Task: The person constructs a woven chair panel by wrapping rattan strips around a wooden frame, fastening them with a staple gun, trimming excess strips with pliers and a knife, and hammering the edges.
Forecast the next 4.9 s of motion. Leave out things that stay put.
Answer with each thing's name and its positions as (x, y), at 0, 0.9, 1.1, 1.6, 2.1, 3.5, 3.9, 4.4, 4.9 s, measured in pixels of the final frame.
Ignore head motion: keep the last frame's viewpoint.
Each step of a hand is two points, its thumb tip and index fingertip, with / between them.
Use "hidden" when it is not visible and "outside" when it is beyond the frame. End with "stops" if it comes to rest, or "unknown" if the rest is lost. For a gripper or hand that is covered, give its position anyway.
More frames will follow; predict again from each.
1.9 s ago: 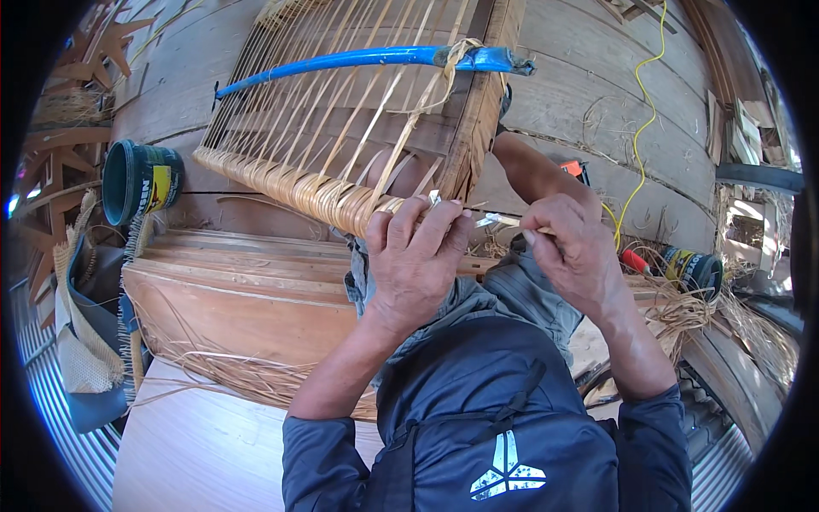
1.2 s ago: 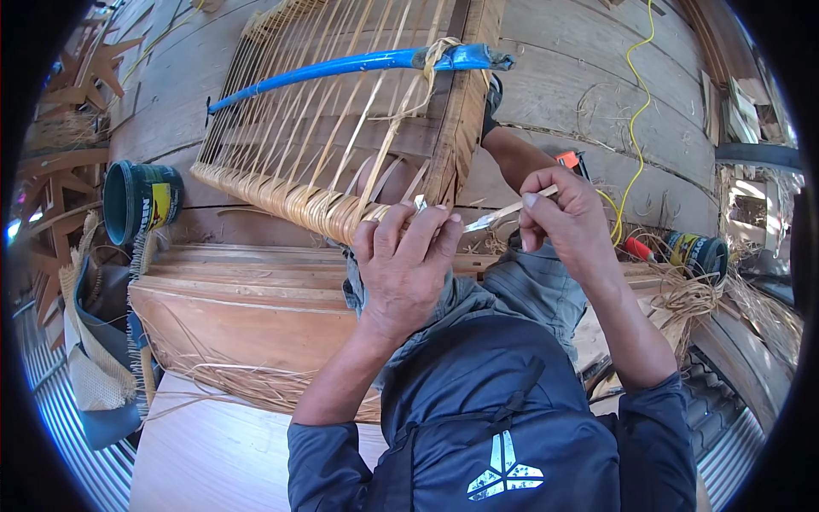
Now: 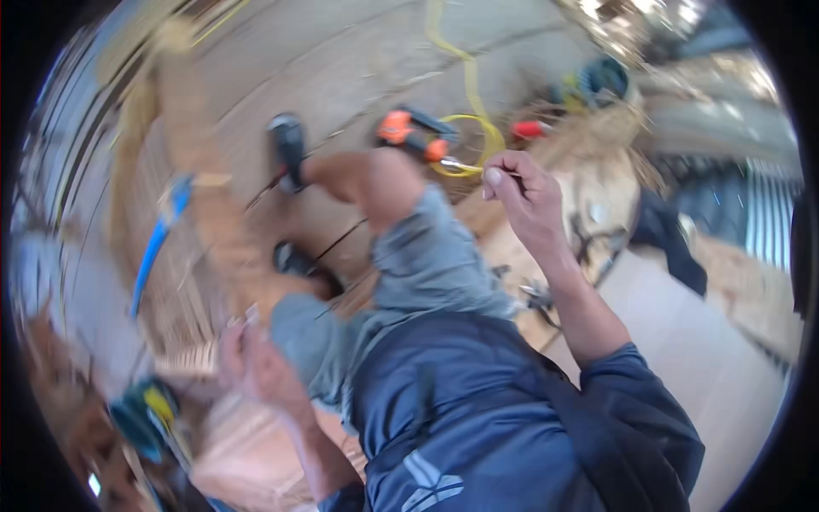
wooden chair panel with rattan strips: (179, 230) (199, 231) (174, 274) (165, 273) (168, 280) (174, 294) (173, 294) (179, 285) (181, 283)
left hand: (259, 335)/(253, 328) (270, 320)/(235, 320) (263, 339)/(231, 340) (273, 325)/(229, 339) (278, 326)/(233, 337) (285, 323)/(233, 329) (283, 321)/(237, 333) stops
right hand: (494, 173)/(491, 169) (628, 227)/(637, 221) (591, 195)/(596, 187) (273, 307)/(261, 294) (262, 330)/(239, 318) (270, 331)/(257, 326) (269, 317)/(251, 319) (276, 312)/(260, 319) (270, 319)/(258, 321)

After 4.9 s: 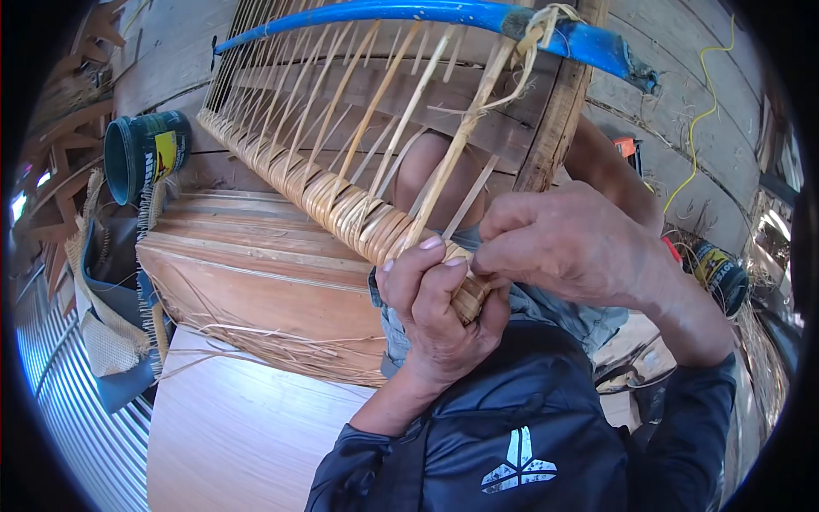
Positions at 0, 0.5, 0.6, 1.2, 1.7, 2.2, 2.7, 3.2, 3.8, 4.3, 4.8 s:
wooden chair panel with rattan strips: (390, 90) (386, 80) (391, 84) (524, 47) (522, 18) (557, 24) (498, 63) (380, 66) (368, 87) (371, 91) (381, 91)
knife with dark wrapped handle: hidden hidden hidden (578, 373) (578, 373) (576, 373) (610, 355) (708, 284) (531, 141) (520, 150) (534, 156)
left hand: (497, 277)/(460, 263) (493, 278)/(454, 265) (487, 276)/(453, 261) (425, 225)/(399, 211) (402, 204)/(364, 186) (432, 204)/(392, 178) (459, 243)/(451, 234) (486, 264)/(444, 246) (501, 280)/(458, 246) stops
right hand: (511, 275)/(493, 263) (502, 268)/(479, 252) (570, 215)/(548, 178) (631, 347)/(628, 345) (591, 368)/(590, 367) (573, 363)/(570, 360) (564, 375)/(555, 375) (685, 273)/(696, 244) (534, 81)/(498, 84) (524, 89)/(494, 90) (526, 130)/(485, 116)

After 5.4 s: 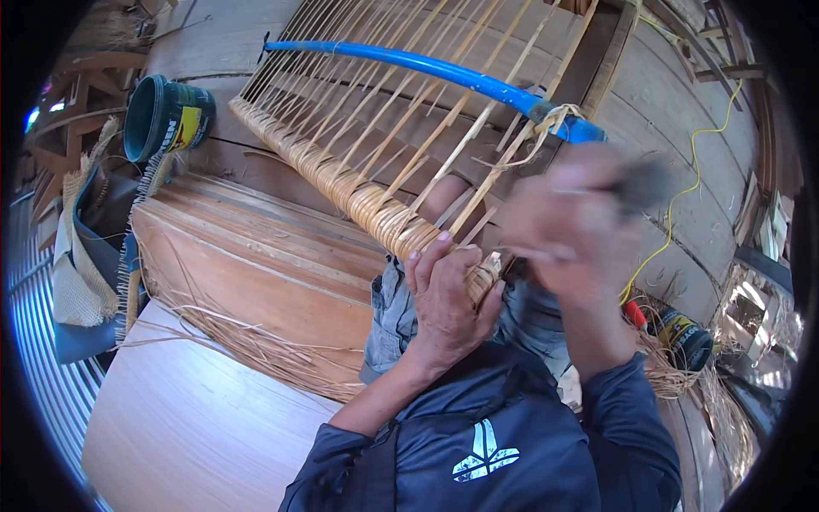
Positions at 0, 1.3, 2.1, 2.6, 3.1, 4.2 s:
wooden chair panel with rattan strips: (422, 109) (432, 124) (475, 133) (542, 126) (519, 109) (464, 126)
knife with dark wrapped handle: (614, 198) (527, 291) (615, 223) (523, 387) hidden hidden
metal hammer: (547, 383) (547, 383) (547, 383) (547, 383) (545, 385) (513, 294)
left hand: (494, 284)/(477, 250) (488, 287)/(478, 262) (487, 285)/(479, 266) (442, 243)/(434, 228) (423, 238)/(410, 209) (461, 278)/(452, 264)
right hand: (578, 213)/(561, 184) (515, 292)/(492, 273) (595, 232)/(599, 215) (536, 394)/(547, 390) (534, 396)/(530, 390) (504, 331)/(505, 307)

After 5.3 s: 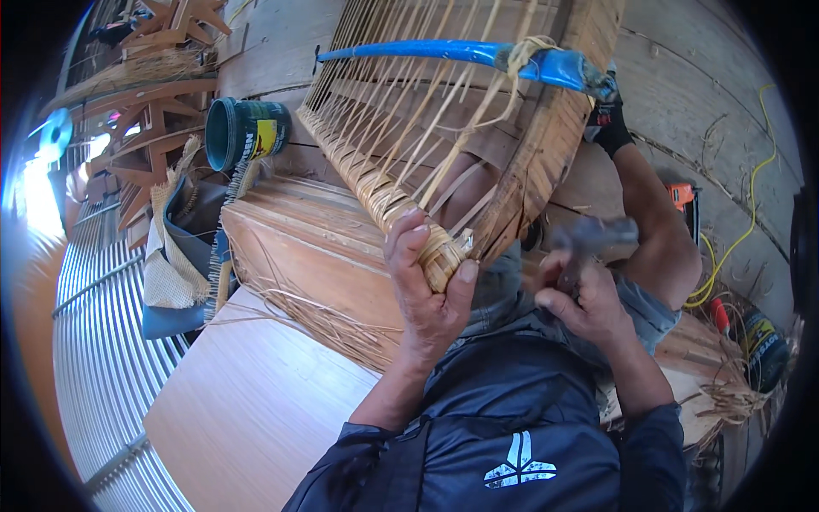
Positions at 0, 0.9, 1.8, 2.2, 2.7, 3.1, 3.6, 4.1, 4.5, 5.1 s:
wooden chair panel with rattan strips: (448, 109) (432, 116) (440, 111) (447, 105) (463, 107) (464, 109) (445, 103) (441, 109) (443, 108) (448, 96)
metal hammer: (582, 253) (507, 283) (485, 269) (534, 228) (517, 241) (494, 241) (476, 252) (543, 225) (504, 251) (673, 348)
left hand: (469, 262)/(422, 228) (449, 278)/(398, 249) (458, 275)/(407, 244) (463, 268)/(429, 236) (448, 273)/(442, 242) (422, 277)/(405, 223) (455, 264)/(402, 219) (485, 274)/(440, 259) (492, 273)/(448, 260) (395, 282)/(397, 221)
right hand: (541, 294)/(546, 268) (509, 303)/(514, 283) (510, 297)/(521, 281) (538, 277)/(539, 270) (536, 289)/(541, 284) (522, 289)/(533, 284) (509, 286)/(523, 285) (538, 284)/(554, 293) (540, 275)/(561, 290) (660, 360)/(648, 370)

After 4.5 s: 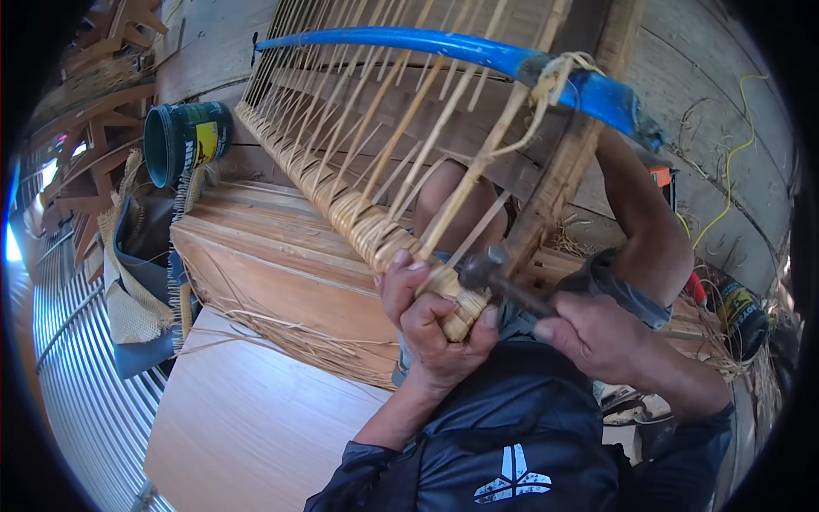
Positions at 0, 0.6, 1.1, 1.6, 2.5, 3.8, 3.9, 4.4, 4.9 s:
wooden chair panel with rattan strips: (422, 109) (418, 86) (386, 82) (427, 71) (407, 67) (411, 78) (436, 79) (413, 78) (403, 88)
metal hammer: (505, 284) (661, 336) (626, 347) (597, 367) (555, 283) hidden hidden (631, 325) (554, 248)
left hand: (493, 308)/(444, 303) (394, 357)/(382, 275) (490, 279)/(487, 262) (453, 323)/(459, 227) (460, 283)/(439, 274) (475, 344)/(444, 271) (487, 342)/(467, 267) (489, 293)/(436, 257) (496, 297)/(439, 257)
right hand: (552, 315)/(568, 320) (648, 347)/(637, 356) (614, 376)/(605, 381) (586, 378)/(585, 377) (574, 350)/(579, 330) (619, 369)/(610, 376) (614, 374)/(606, 379) (636, 363)/(628, 366) (605, 343)/(614, 291)

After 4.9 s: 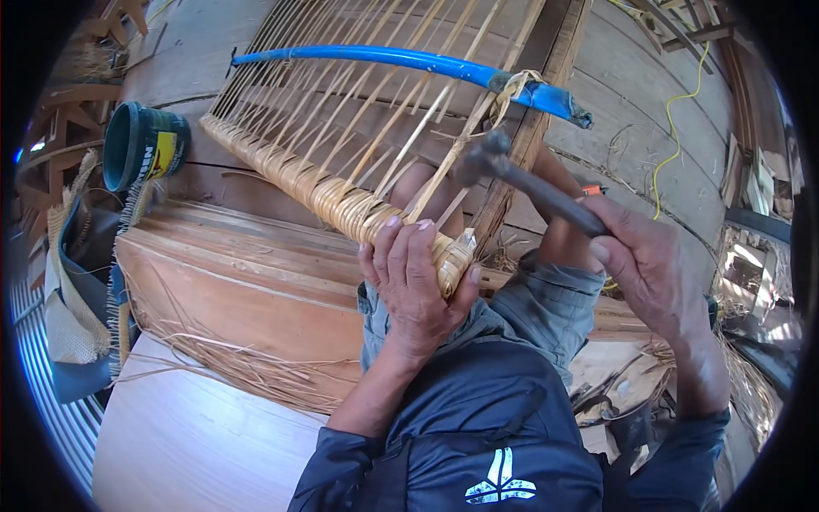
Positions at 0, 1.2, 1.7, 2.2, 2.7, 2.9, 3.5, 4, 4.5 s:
wooden chair panel with rattan strips: (384, 102) (379, 99) (397, 124) stops
metal hammer: (531, 186) (596, 327) (558, 365) hidden hidden hidden hidden hidden hidden
orange pneumatic staple gun: (592, 193) (592, 193) (592, 193) (590, 212) (619, 211) (677, 221) (578, 184) (551, 188) (550, 188)
left hand: (472, 268)/(426, 223) (463, 282)/(438, 240) (435, 335)/(433, 310) (497, 312)/(484, 297) (539, 293)/(527, 275) (585, 299)/(570, 261) (562, 285)/(563, 266) (548, 284)/(549, 265) (548, 290)/(550, 268)
right hand: (584, 258)/(578, 226) (587, 353)/(582, 362) (608, 300)/(608, 296) (566, 223)/(575, 224) (621, 219)/(620, 220) (680, 245)/(678, 234) (640, 209)/(591, 214) (607, 217)/(576, 220) (601, 223)/(568, 227)

